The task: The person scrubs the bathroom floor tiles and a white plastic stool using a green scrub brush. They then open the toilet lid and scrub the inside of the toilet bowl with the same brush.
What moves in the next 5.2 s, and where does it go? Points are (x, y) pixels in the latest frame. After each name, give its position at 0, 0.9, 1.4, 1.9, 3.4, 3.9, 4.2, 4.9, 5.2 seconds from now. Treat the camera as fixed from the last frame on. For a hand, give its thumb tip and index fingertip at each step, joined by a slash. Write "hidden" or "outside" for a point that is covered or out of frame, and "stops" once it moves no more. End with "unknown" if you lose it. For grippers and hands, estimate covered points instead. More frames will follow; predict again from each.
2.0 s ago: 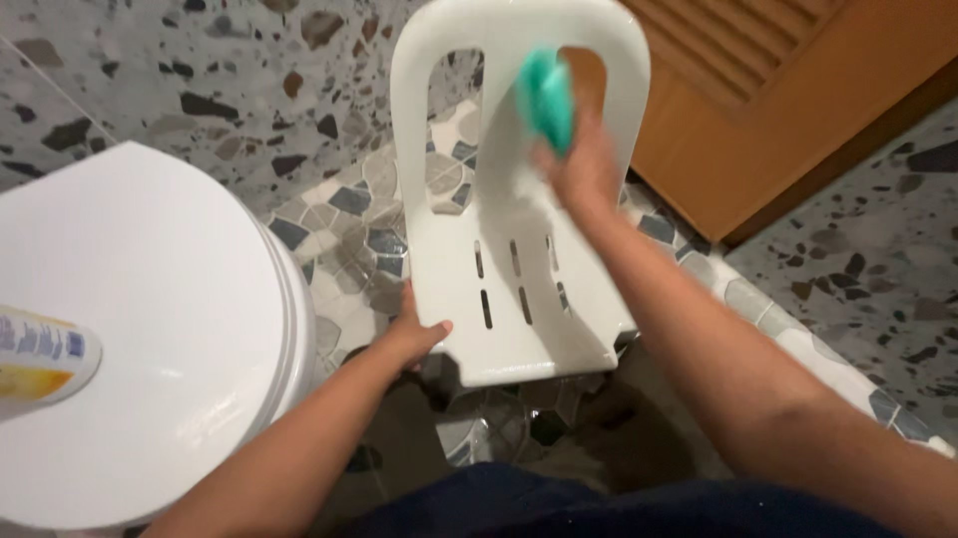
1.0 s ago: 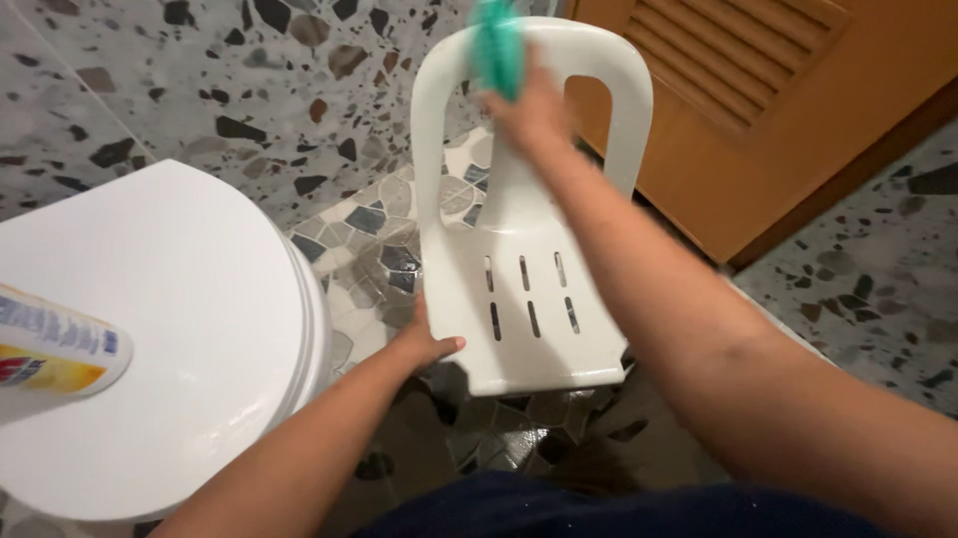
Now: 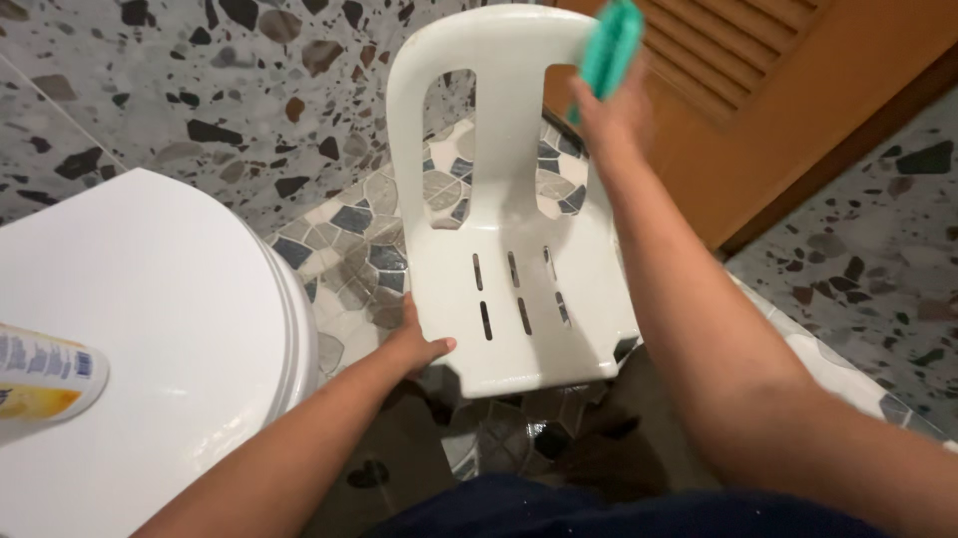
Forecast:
green scrub brush: (608, 54) (508, 173) (516, 185) (507, 219) (508, 282) (549, 289) (573, 258) (506, 325) (593, 229)
right hand: (573, 85)/(635, 51) (542, 185)/(531, 157) (554, 179)/(532, 145) (527, 239)/(524, 204) (510, 312)/(526, 268) (547, 317)/(576, 280) (569, 282)/(597, 249) (517, 347)/(537, 304) (582, 255)/(618, 230)

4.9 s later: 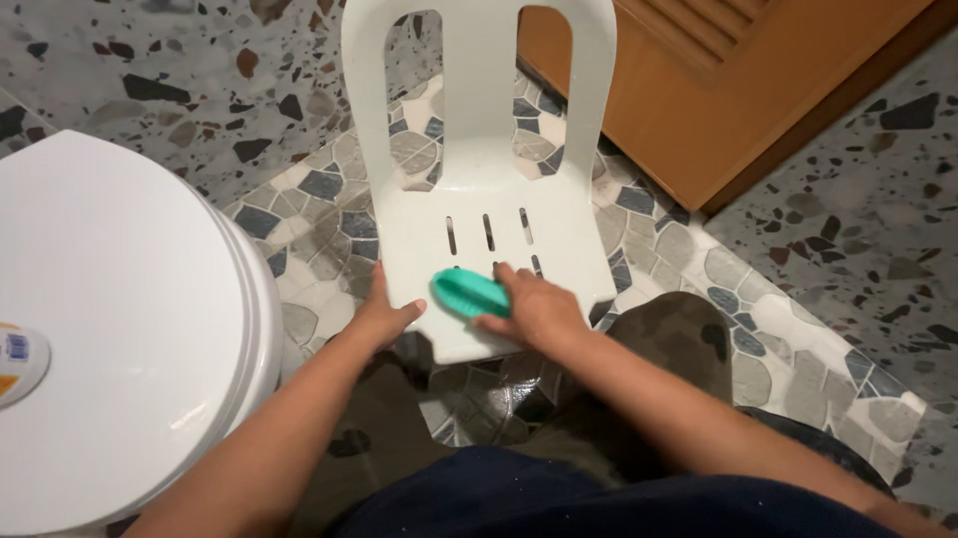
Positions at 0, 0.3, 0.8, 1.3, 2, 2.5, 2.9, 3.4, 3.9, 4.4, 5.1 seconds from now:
green scrub brush: (474, 296) (563, 194) (552, 206) (536, 221) (532, 222) (516, 233) (570, 198) (559, 227) (533, 262) (520, 255) (573, 208)
right hand: (485, 319)/(506, 274) (551, 221)/(588, 195) (542, 229)/(577, 203) (527, 245)/(563, 219) (524, 248)/(562, 215) (508, 255)/(541, 217) (558, 226)/(589, 201) (551, 253)/(586, 225) (527, 290)/(561, 244) (516, 288)/(553, 246) (555, 236)/(595, 210)

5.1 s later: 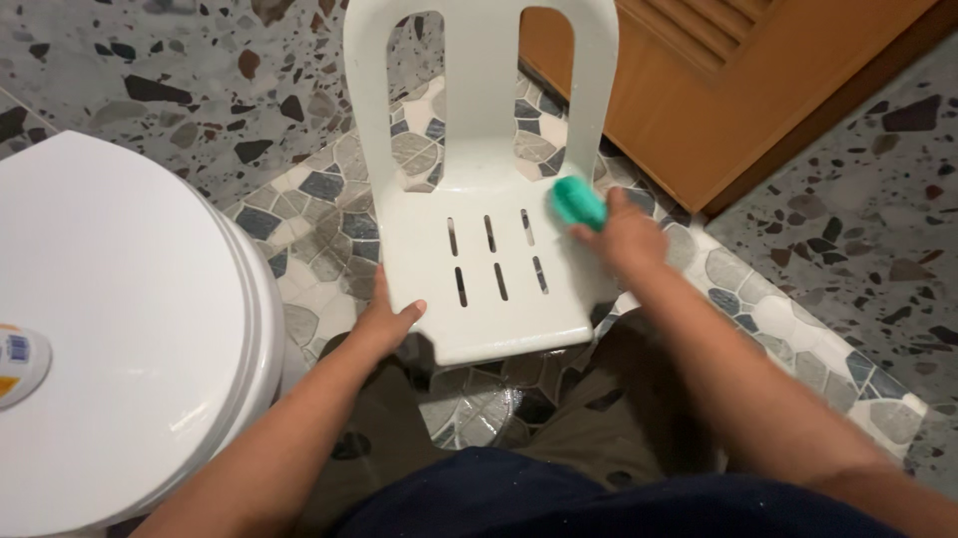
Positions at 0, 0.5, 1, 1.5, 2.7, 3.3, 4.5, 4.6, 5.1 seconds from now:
green scrub brush: (581, 206) (611, 190) (571, 246) (515, 220) (123, 405) (130, 401) stops
white plastic chair: (485, 191) (497, 181) (524, 141) (491, 147) (491, 147) (491, 147) (491, 147) (491, 147) (509, 141)
cleanser bottle with yellow cap: (19, 365) (19, 365) (19, 365) (19, 365) (19, 365) outside (478, 153) (487, 158) (274, 144)
left hand: (420, 305)/(375, 263) (431, 282)/(400, 248) (437, 228)/(388, 184) (272, 375)/(192, 322) outside outside (169, 493)/(109, 510) (172, 495)/(112, 513) (158, 499)/(108, 534)
right hand: (562, 235)/(602, 209) (591, 216)/(638, 192) (567, 260)/(605, 239) (509, 242)/(543, 214) (127, 390)/(97, 287) outside (505, 147)/(555, 105) (517, 149)/(570, 103) (558, 239)/(534, 252)

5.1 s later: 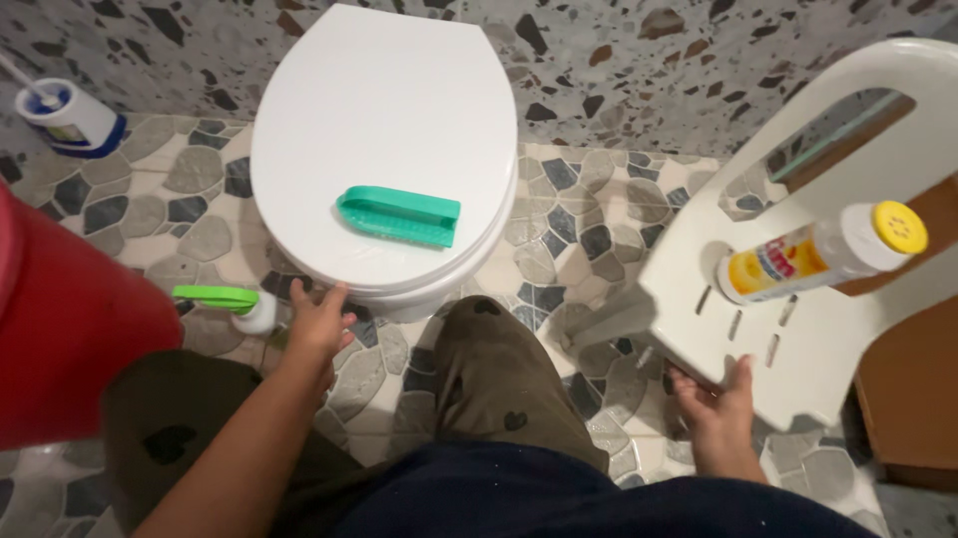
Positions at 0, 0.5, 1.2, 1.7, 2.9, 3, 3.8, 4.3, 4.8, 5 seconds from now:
green scrub brush: (398, 217) (398, 217) (398, 217) (398, 217) (398, 217) (398, 217) (666, 111) (499, 185) (499, 89) (499, 20)
white plastic chair: (808, 254) (724, 155) stops
spray bottle with green trigger: (251, 314) (251, 314) (270, 317) (323, 380) (749, 179) stops
white toilet lid: (383, 145) (383, 145) (383, 145) (383, 145) (383, 145) (383, 145) (373, 82) (389, 28) outside outside
left hand: (343, 289)/(296, 283) (272, 299)/(241, 305) (250, 293)/(249, 301) (339, 350)/(362, 325) (344, 248)/(284, 224) (330, 245)/(292, 235) (267, 137)/(295, 136) unknown
right hand: (753, 362)/(714, 355) (703, 296)/(691, 289) (555, 260)/(549, 256) (380, 432)/(355, 320) (716, 187)/(787, 176) (725, 191)/(804, 193) (636, 135)/(663, 132) (490, 215)/(527, 187) (484, 114)/(520, 84) (501, 55)/(522, 5)

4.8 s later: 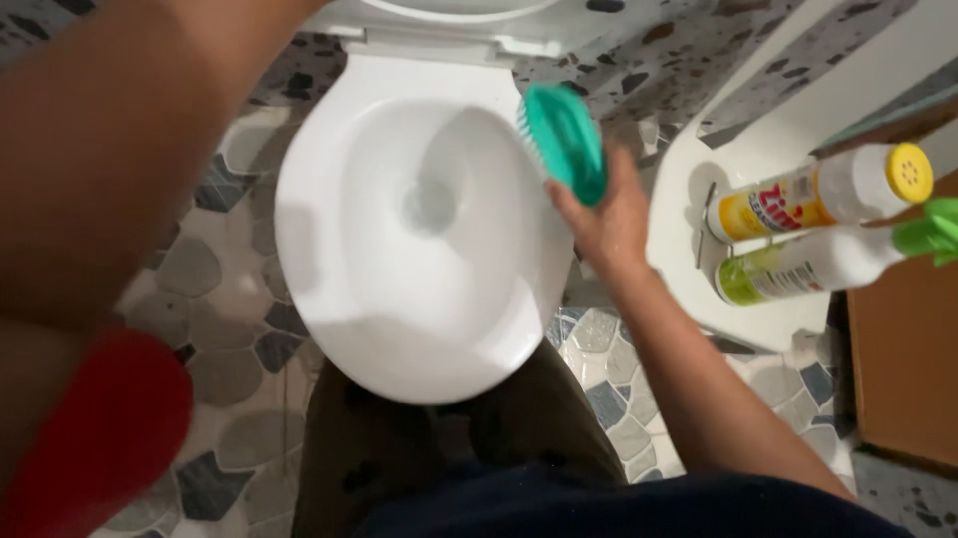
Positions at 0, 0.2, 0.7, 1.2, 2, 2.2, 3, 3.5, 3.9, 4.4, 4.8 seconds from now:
green scrub brush: (564, 143) (566, 46) (561, 29) (396, 225) (406, 264) (411, 274) (415, 276) (417, 276) (406, 263) (228, 260) (198, 261)
cleanser bottle with yellow cap: (816, 196) (816, 196) (816, 196) (816, 196) (816, 196) (816, 196) (813, 186) (820, 197) (752, 180) (489, 113) (352, 187)
spray bottle with green trigger: (831, 260) (831, 260) (831, 260) (831, 260) (864, 253) (873, 235) (855, 220) stops
white toilet lid: (442, 12) outside (437, 30) stops
left hand: (345, 0)/outside (351, 11)/outside (365, 60)/outside (421, 244)/(394, 222) (418, 301)/(383, 248) (427, 308)/(396, 252) (427, 308)/(397, 255) (428, 308)/(395, 253) (416, 298)/(378, 244) (240, 289)/(191, 248) (203, 285)/(158, 252)
right hand: (550, 186)/(595, 145) (566, 94)/(606, 37) (563, 57)/(585, 5) (425, 326)/(435, 249) (784, 250)/(873, 263) (800, 237)/(889, 232) (743, 176)/(811, 197) (748, 197)/(826, 193) (691, 203)/(749, 170) (518, 153)/(535, 63) (431, 195)/(391, 104)

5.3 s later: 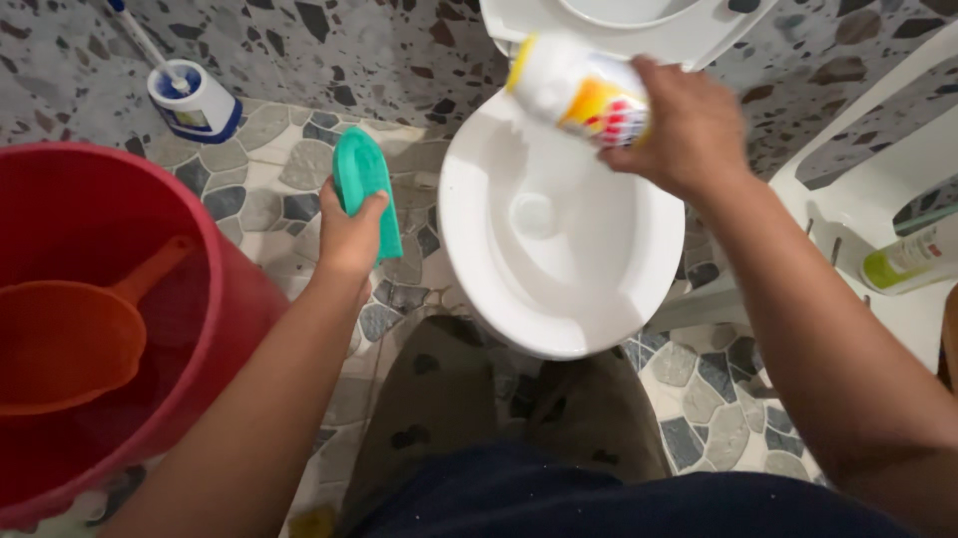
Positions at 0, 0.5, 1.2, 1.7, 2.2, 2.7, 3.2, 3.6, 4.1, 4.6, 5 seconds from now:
green scrub brush: (365, 193) (400, 188) (497, 210) (512, 219) (573, 227) (483, 120) (699, 212) (678, 232) (666, 217) (651, 255) (653, 266)
cleanser bottle with yellow cap: (587, 96) (669, 281) (920, 214) (914, 240) stops
left hand: (381, 197)/(346, 173) (414, 191)/(385, 169) (507, 201)/(495, 198) (520, 205)/(505, 209) (522, 226)/(490, 174) (421, 198)/(399, 192) (502, 227)/(481, 184) (499, 226)/(482, 182) stops
right hand: (601, 164)/(634, 60) (701, 335)/(697, 240) (846, 231)/(918, 214) (821, 256)/(859, 245) (565, 206)/(562, 213) (468, 150)/(489, 124) (671, 230)/(696, 226) (658, 248)/(675, 251) (646, 231)/(671, 245) (636, 273)/(662, 259) (636, 285)/(653, 261)

